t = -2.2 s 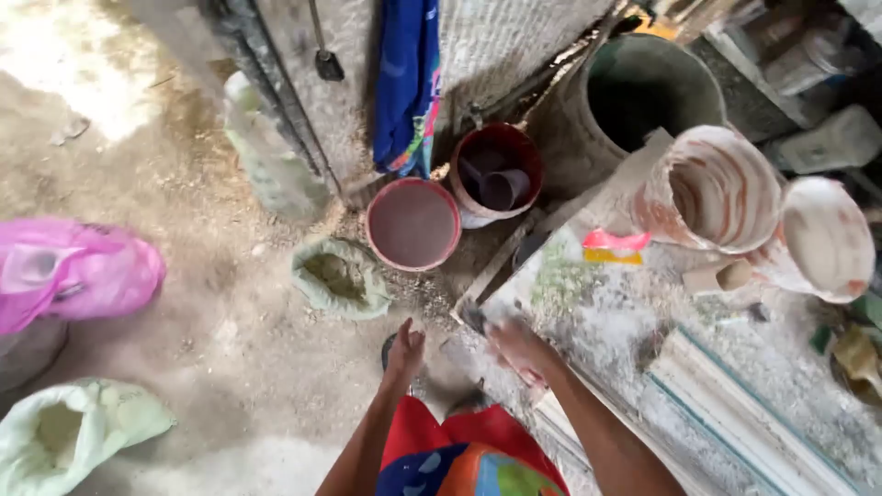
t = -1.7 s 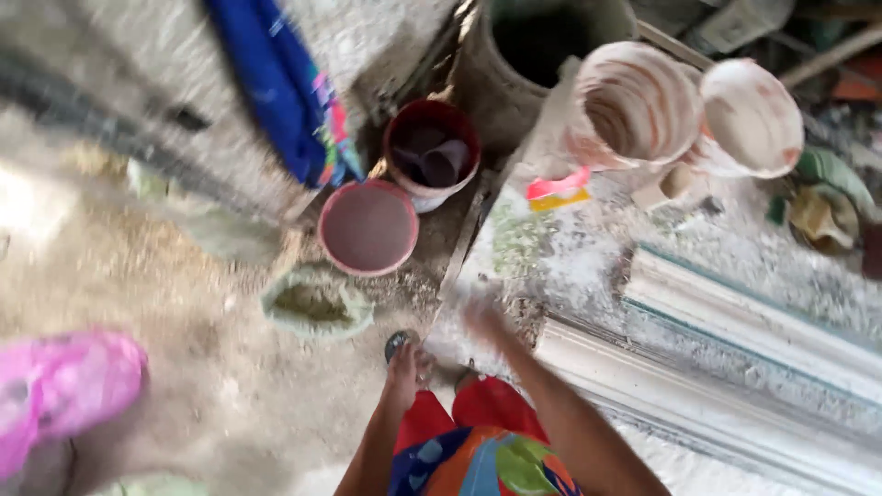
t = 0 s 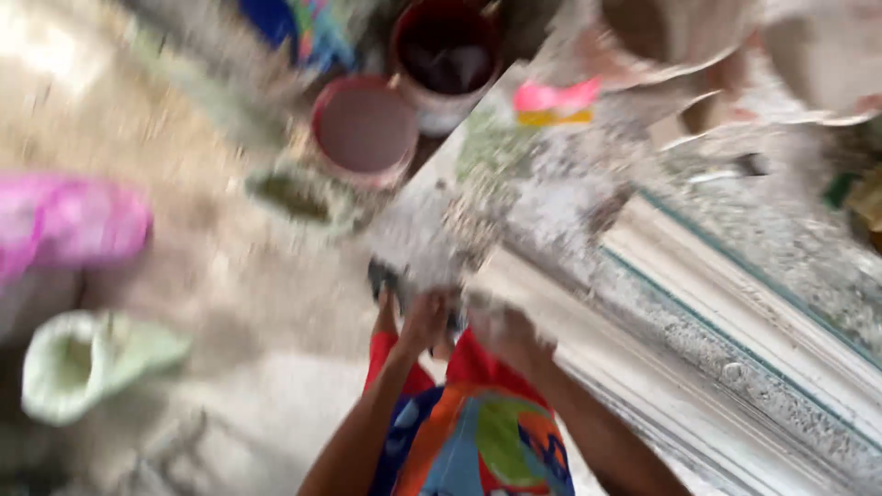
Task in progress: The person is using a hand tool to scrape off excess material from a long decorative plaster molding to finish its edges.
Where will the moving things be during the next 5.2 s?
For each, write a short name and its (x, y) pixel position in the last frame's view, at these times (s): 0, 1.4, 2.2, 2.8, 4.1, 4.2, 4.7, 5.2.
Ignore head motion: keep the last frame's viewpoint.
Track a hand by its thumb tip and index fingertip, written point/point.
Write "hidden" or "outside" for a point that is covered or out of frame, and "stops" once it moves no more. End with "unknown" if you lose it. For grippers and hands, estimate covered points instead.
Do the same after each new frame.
red-handled metal scraper: (502, 325) (529, 326) (544, 349) (538, 355) (555, 361) (504, 325) (480, 329) (445, 315)
left hand: (447, 307)/(450, 296) (447, 321)/(441, 284) (453, 317)/(451, 285) (447, 320)/(452, 296) (447, 322)/(440, 298) (446, 320)/(437, 299) (460, 283)/(468, 277) (463, 271)/(466, 274)
right hand: (484, 330)/(475, 315) (517, 319)/(522, 305) (548, 355)/(542, 348) (528, 360)/(522, 341) (534, 358)/(527, 330) (497, 334)/(491, 307) (472, 310)/(478, 295) (448, 298)/(444, 304)

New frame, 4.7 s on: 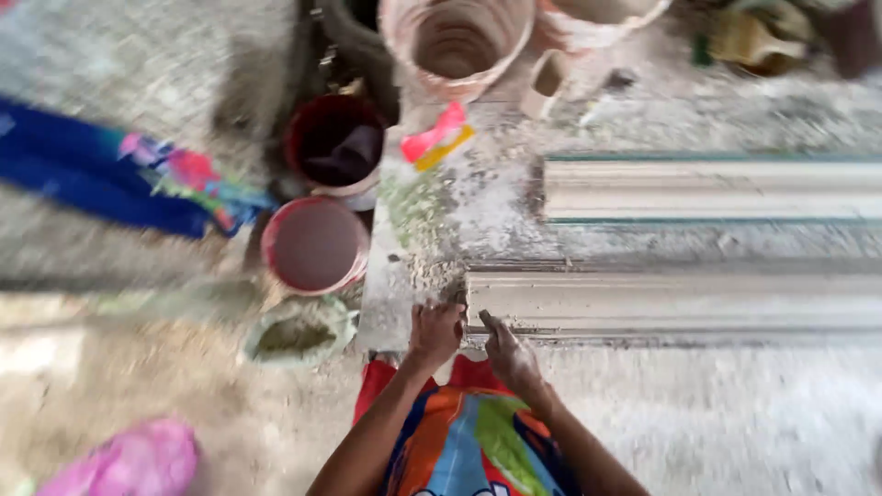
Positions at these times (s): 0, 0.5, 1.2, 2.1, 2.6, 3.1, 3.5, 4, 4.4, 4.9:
red-handled metal scraper: (502, 344) (466, 351) (463, 336) (468, 331) (462, 335) (459, 327) (463, 327) (462, 339) (462, 340) (462, 328)
right hand: (485, 333)/(483, 317) (459, 337)/(460, 342) (450, 329)/(460, 331) (458, 321)/(461, 331) (455, 329)/(467, 326) (452, 322)/(456, 330) (453, 331)/(460, 331) (452, 331)/(458, 338) (459, 336)/(462, 343) (456, 322)/(462, 329)

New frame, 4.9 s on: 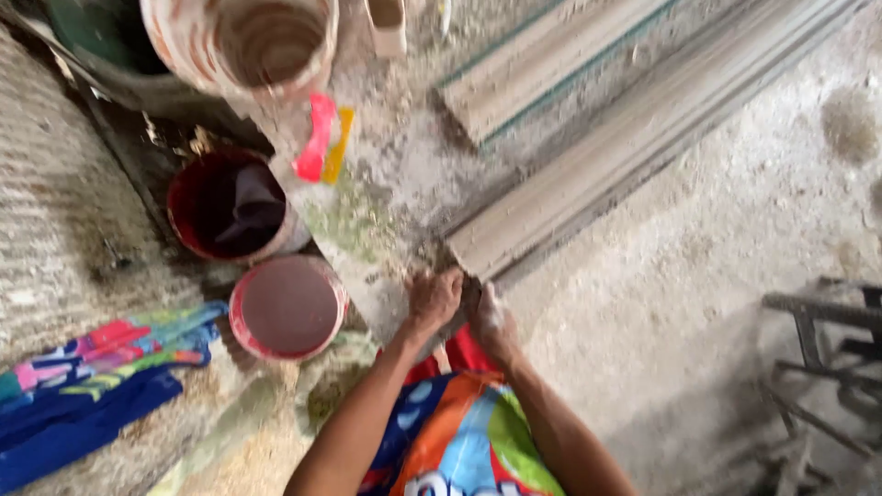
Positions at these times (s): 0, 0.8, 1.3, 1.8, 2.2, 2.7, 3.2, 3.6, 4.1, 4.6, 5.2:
red-handled metal scraper: (478, 300) (480, 295) (484, 288) (476, 300) (474, 293) (473, 302) (476, 304) (490, 291) (499, 299) (498, 268) (544, 346)
left hand: (458, 285)/(461, 284) (461, 310)/(468, 305) (465, 317)/(468, 305) (464, 318)/(464, 311) (458, 312)/(464, 311) (451, 286)/(449, 278) (456, 268)/(457, 272) (453, 273)/(454, 272) (466, 286)/(474, 296) (474, 285)/(481, 285) (459, 275)/(461, 276)
right hand: (470, 300)/(478, 301) (468, 292)/(474, 300) (469, 289)/(475, 290) (465, 297)/(472, 296) (459, 303)/(473, 298) (466, 293)/(471, 297) (452, 286)/(462, 288) (462, 285)/(470, 282) (463, 272)/(475, 282) (481, 271)/(483, 269) (522, 334)/(511, 304)

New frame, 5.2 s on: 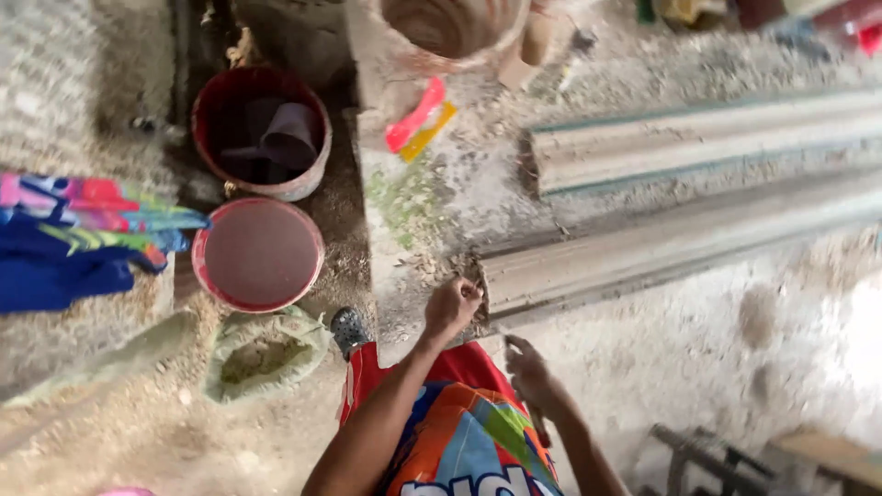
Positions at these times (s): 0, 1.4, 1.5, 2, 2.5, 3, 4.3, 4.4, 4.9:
red-handled metal scraper: (526, 389) (449, 309) (465, 335) (535, 223) (502, 202) (533, 222) (416, 308) (419, 307) (424, 297)
left hand: (477, 292)/(475, 295) (463, 232)/(464, 229) (451, 253)/(456, 242) (465, 240)/(465, 221) (449, 251)/(428, 220) (461, 280)/(451, 253) (367, 314)/(379, 310) (358, 321)/(371, 315) (339, 339)/(355, 328)
right hand: (512, 370)/(507, 339) (440, 292)/(441, 265) (458, 326)/(454, 293) (518, 233)/(512, 230) (502, 210)/(480, 217) (525, 239)/(523, 234) (425, 317)/(409, 321) (440, 307)/(418, 310) (430, 306)/(412, 301)

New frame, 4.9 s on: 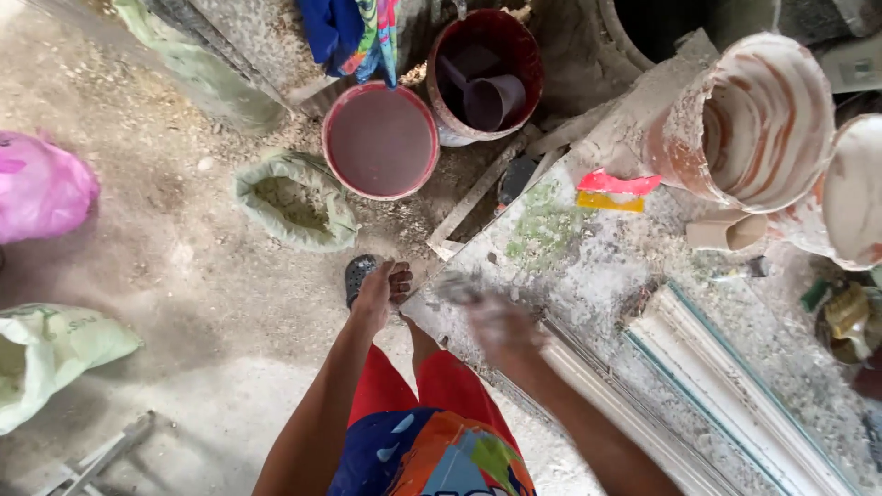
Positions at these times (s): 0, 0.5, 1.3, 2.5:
red-handled metal scraper: (482, 306) (462, 295) (492, 286) (477, 390)
left hand: (392, 261)/(409, 267) (392, 255)/(409, 261) (410, 273)/(426, 278) (580, 356)/(597, 337)
right hand: (481, 317)/(470, 298) (453, 272)/(457, 294) (479, 278)/(482, 306) (507, 388)/(501, 385)

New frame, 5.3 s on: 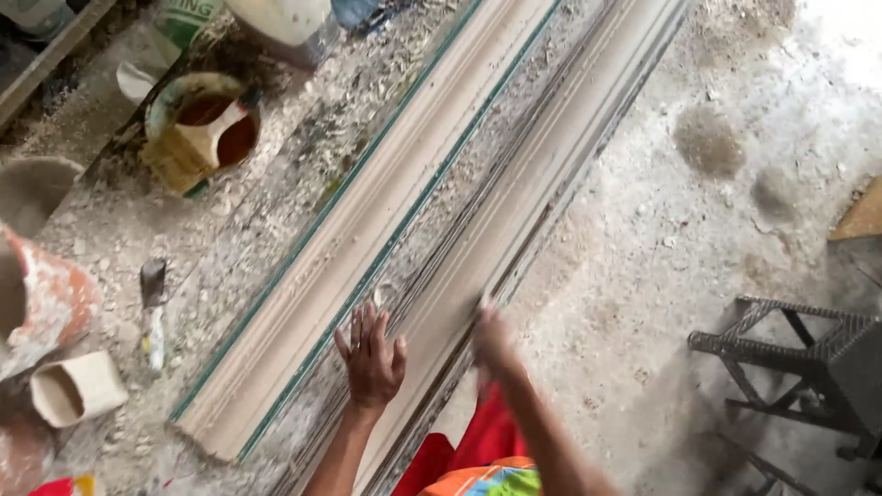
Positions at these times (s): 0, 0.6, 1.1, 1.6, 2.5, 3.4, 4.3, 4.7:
red-handled metal scraper: (485, 335) (550, 214) (615, 118) outside (664, 64) outside outside outside
left hand: (404, 334)/(388, 309) (515, 182)/(499, 158) (512, 175)/(494, 154) (506, 169)/(488, 162) (651, 5)/outside outside outside outside
right hand: (487, 313)/(486, 318) (561, 185)/(562, 185) (610, 96)/(611, 100) outside (667, 36)/(660, 48) outside outside outside

